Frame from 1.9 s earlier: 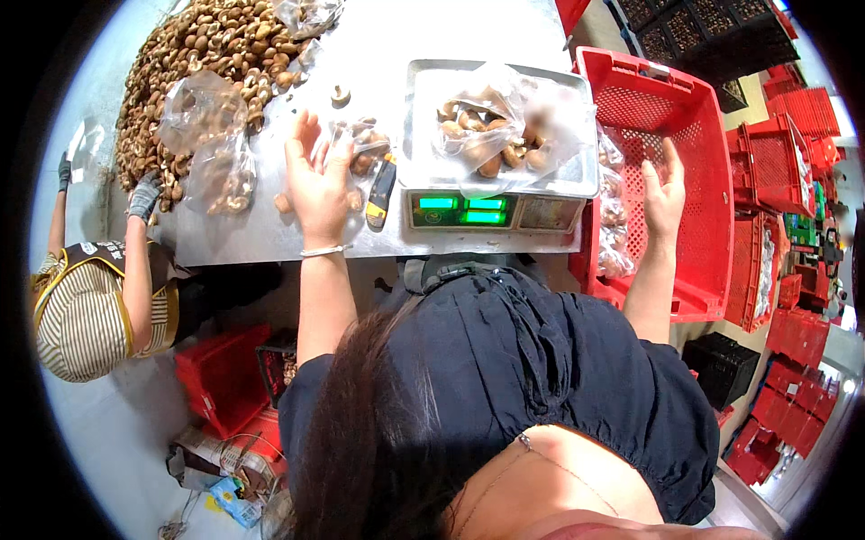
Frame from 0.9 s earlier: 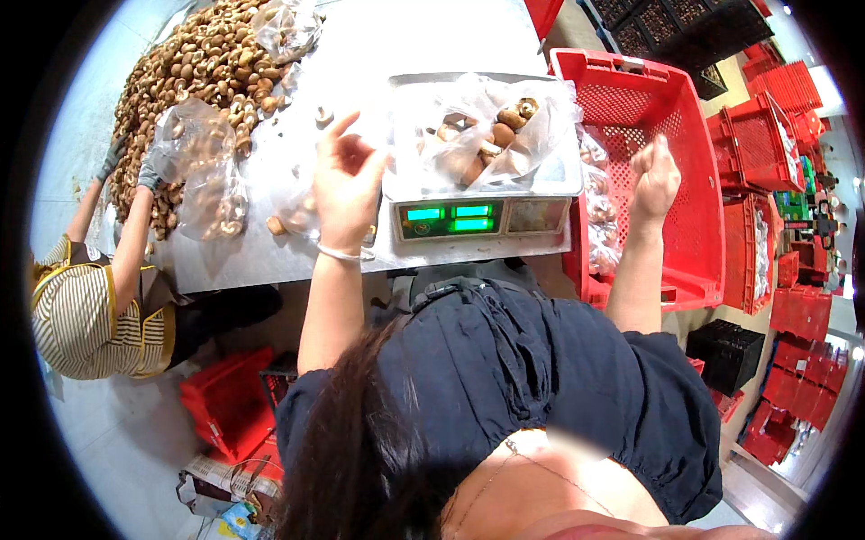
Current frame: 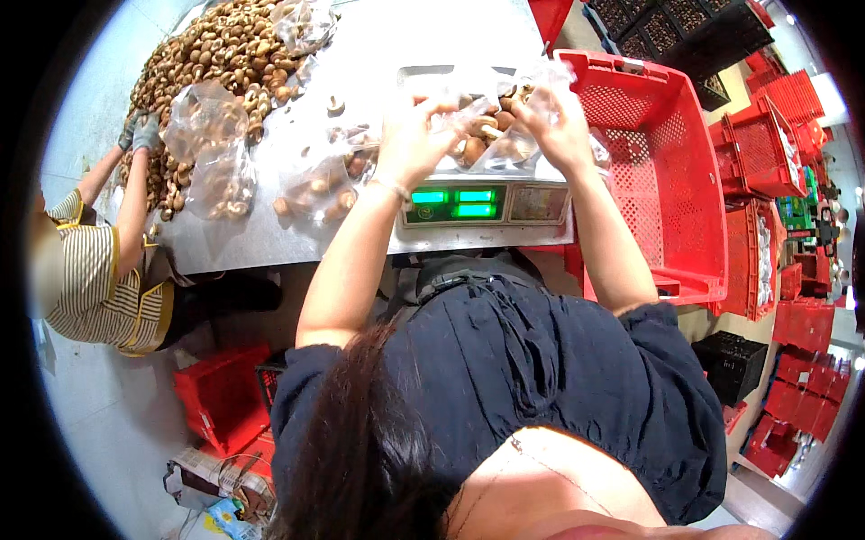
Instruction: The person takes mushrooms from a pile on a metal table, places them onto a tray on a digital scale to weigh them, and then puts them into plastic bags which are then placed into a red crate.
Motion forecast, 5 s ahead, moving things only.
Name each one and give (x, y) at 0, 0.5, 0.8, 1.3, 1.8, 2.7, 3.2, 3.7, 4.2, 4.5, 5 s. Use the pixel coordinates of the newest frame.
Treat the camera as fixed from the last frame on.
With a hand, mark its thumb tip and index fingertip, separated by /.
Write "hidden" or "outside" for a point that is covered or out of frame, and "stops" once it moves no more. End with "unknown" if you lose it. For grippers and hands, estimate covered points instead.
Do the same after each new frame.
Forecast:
clear plastic bag of mushrooms: (487, 128) (487, 87) (481, 108) (499, 116) (473, 114) (484, 103) (487, 122) (456, 137) (471, 139) (466, 146) (462, 140)
left hand: (456, 124)/(432, 100) (432, 58)/(400, 8) (390, 72)/(364, 56) (480, 88)/(485, 77) (297, 96)/(281, 91) (424, 85)/(421, 77) (432, 102)/(452, 75) (418, 67)/(433, 71) (435, 86)/(442, 83) (456, 121)/(443, 121) (363, 130)/(357, 106)
right hand: (528, 107)/(538, 92) (610, 52)/(591, 43) (581, 103)/(568, 94) (587, 117)/(566, 100) (647, 106)/(615, 90) (594, 108)/(587, 96) (581, 123)/(554, 101) (521, 205)/(519, 204) (506, 183)/(487, 189) (461, 133)/(470, 113) (547, 171)/(547, 157)

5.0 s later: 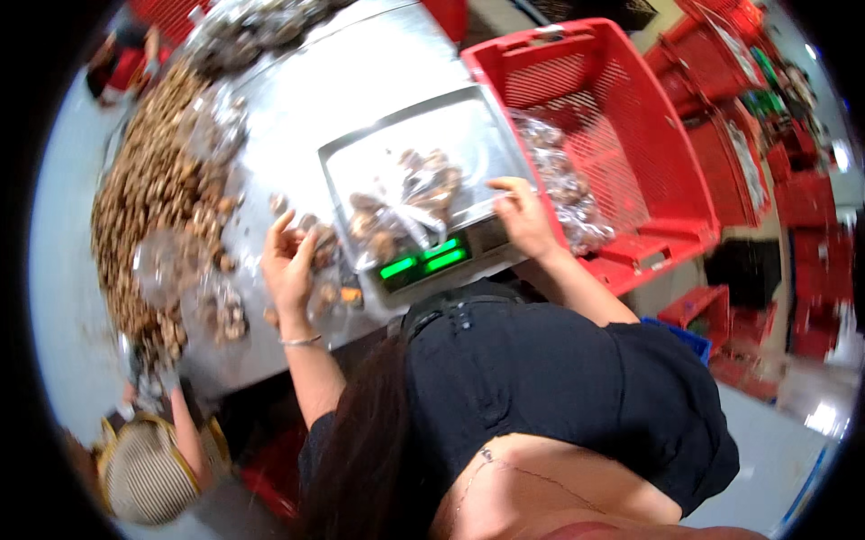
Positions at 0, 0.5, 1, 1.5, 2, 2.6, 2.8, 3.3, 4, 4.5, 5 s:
clear plastic bag of mushrooms: (403, 205) (383, 224) (426, 195) (623, 204) (623, 208) (623, 215) stops
clear plastic bag of mushrooms: (319, 267) (319, 267) (319, 267) (319, 267) (319, 267) (320, 201) (399, 170) (400, 170) (396, 172) (382, 170) (383, 172)
brown mushroom with stem: (270, 317) (270, 317) (270, 317) (270, 317) (270, 317) (270, 317) (270, 317) (270, 317) (279, 316) (258, 239) (258, 239)
left hand: (308, 237)/(292, 213) (288, 264)/(279, 250) (315, 247)/(307, 231) (299, 256)/(290, 244) (289, 279)/(247, 279) (274, 186)/(287, 184) (362, 172)/(362, 168) (295, 263)/(271, 244) (297, 309)/(272, 318) (216, 226)/(201, 219) (241, 229)/(232, 227)
right hand: (497, 202)/(492, 186) (405, 192)/(392, 169) (450, 147)/(441, 148) (625, 184)/(627, 187) (575, 120)/(572, 113) (390, 255)/(385, 185) (420, 241)/(422, 197) (503, 169)/(506, 140) (480, 134)/(473, 139) (461, 121)/(457, 125) (460, 126)/(455, 126)

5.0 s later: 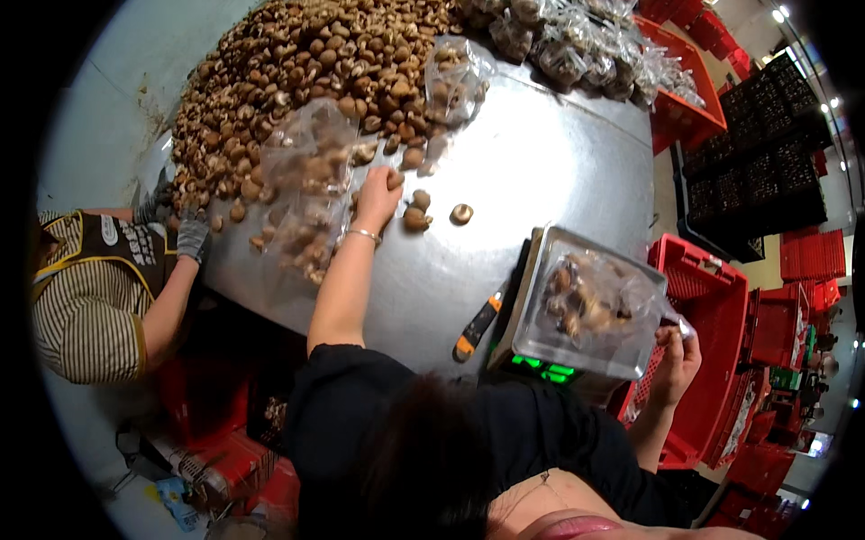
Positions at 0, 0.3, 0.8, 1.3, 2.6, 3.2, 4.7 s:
clear plastic bag of mushrooms: (592, 297) (595, 302) (628, 325) (628, 316) (626, 338) (618, 326) (606, 329)
small brown mushroom: (395, 178) (426, 221) (608, 298) hidden hidden hidden hidden
left hand: (400, 188)/(392, 176) (420, 208)/(427, 204) (612, 331)/(610, 285) (587, 319)/(602, 299) (633, 359)/(651, 340) (587, 322)/(602, 305) (464, 304)/(451, 270)
right hand: (676, 335)/(670, 328) (674, 338)/(670, 326) (686, 348)/(685, 336) (677, 361)/(677, 348) (664, 372)/(666, 359) (665, 371)/(665, 362) (722, 371)/(717, 346)

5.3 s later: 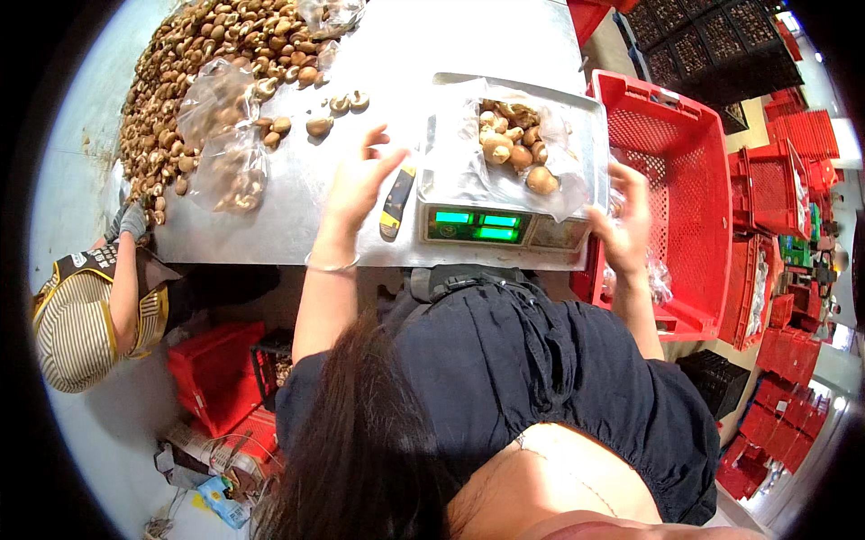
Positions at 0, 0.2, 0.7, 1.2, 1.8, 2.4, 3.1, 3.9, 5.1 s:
clear plastic bag of mushrooms: (516, 146) (522, 131) (528, 133) (544, 152) (510, 151) (510, 151) (529, 134) (519, 176) (510, 139)
left hand: (401, 145)/(395, 131) (448, 88)/(462, 78) (484, 108)/(459, 47) (543, 152)/(553, 137) (463, 118)/(464, 79) (399, 112)/(388, 52) (476, 50)/(483, 48) (508, 140)/(486, 86) (469, 133)/(454, 81)
right hand: (597, 200)/(612, 167) (630, 129)/(614, 121) (659, 137)/(653, 111) (611, 167)/(604, 158) (657, 172)/(648, 154) (582, 199)/(596, 159) (642, 136)/(629, 120) (646, 181)/(644, 157) (561, 137)/(549, 129)

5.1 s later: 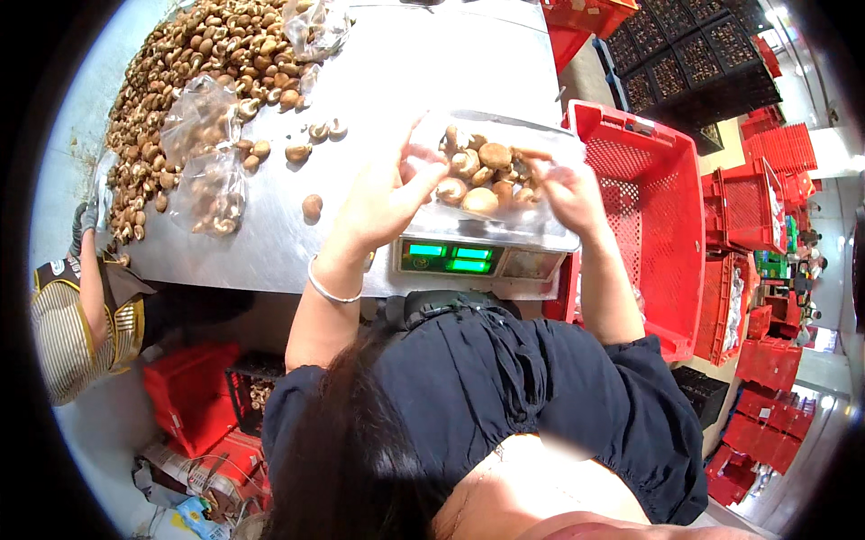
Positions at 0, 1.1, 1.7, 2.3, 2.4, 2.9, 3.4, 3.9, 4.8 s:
clear plastic bag of mushrooms: (481, 175) (495, 183) (495, 183) (513, 186) (517, 173) (508, 206) (492, 205) (462, 198) (463, 199)
left hand: (440, 173)/(428, 118) (459, 202)/(438, 152) (338, 185)/(334, 181) (488, 172)/(494, 162) (463, 156)/(489, 134) (515, 189)/(516, 178) (508, 189)/(509, 174) (396, 167)/(388, 150) (427, 140)/(418, 147)
right hand: (532, 172)/(520, 163) (513, 207)/(503, 183) (647, 196)/(628, 181) (579, 184)/(568, 173) (618, 186)/(605, 162) (557, 205)/(549, 187) (523, 203)/(520, 163) (533, 237)/(544, 214) (518, 228)/(522, 232)

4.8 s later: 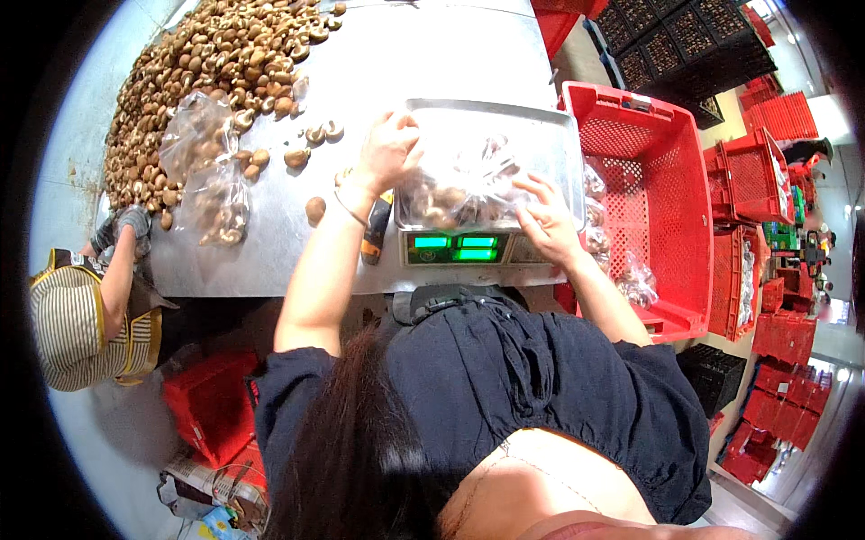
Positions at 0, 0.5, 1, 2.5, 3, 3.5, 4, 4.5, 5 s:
clear plastic bag of mushrooms: (462, 189) (488, 163) (512, 184) (627, 263) (642, 276) (642, 276) (642, 276) (642, 276) hidden
clear plastic bag of mushrooms: hidden hidden (285, 138) (285, 138) (285, 138) (267, 130) (462, 154) (489, 176) (518, 149)
left hand: (422, 134)/(414, 142) (468, 182)/(444, 116) (474, 168)/(459, 144) (379, 177)/(373, 161) (367, 185)/(347, 164) (248, 87)/(257, 85) (525, 176)/(529, 164) (445, 155)/(423, 107) (456, 84)/(458, 85)
right hand: (520, 214)/(524, 217) (528, 147)/(505, 153) (542, 165)/(522, 158) (633, 259)/(633, 256) (602, 168)/(608, 158) (593, 158)/(588, 147) (514, 184)/(528, 147) (596, 204)/(605, 174) (656, 129)/(637, 110)

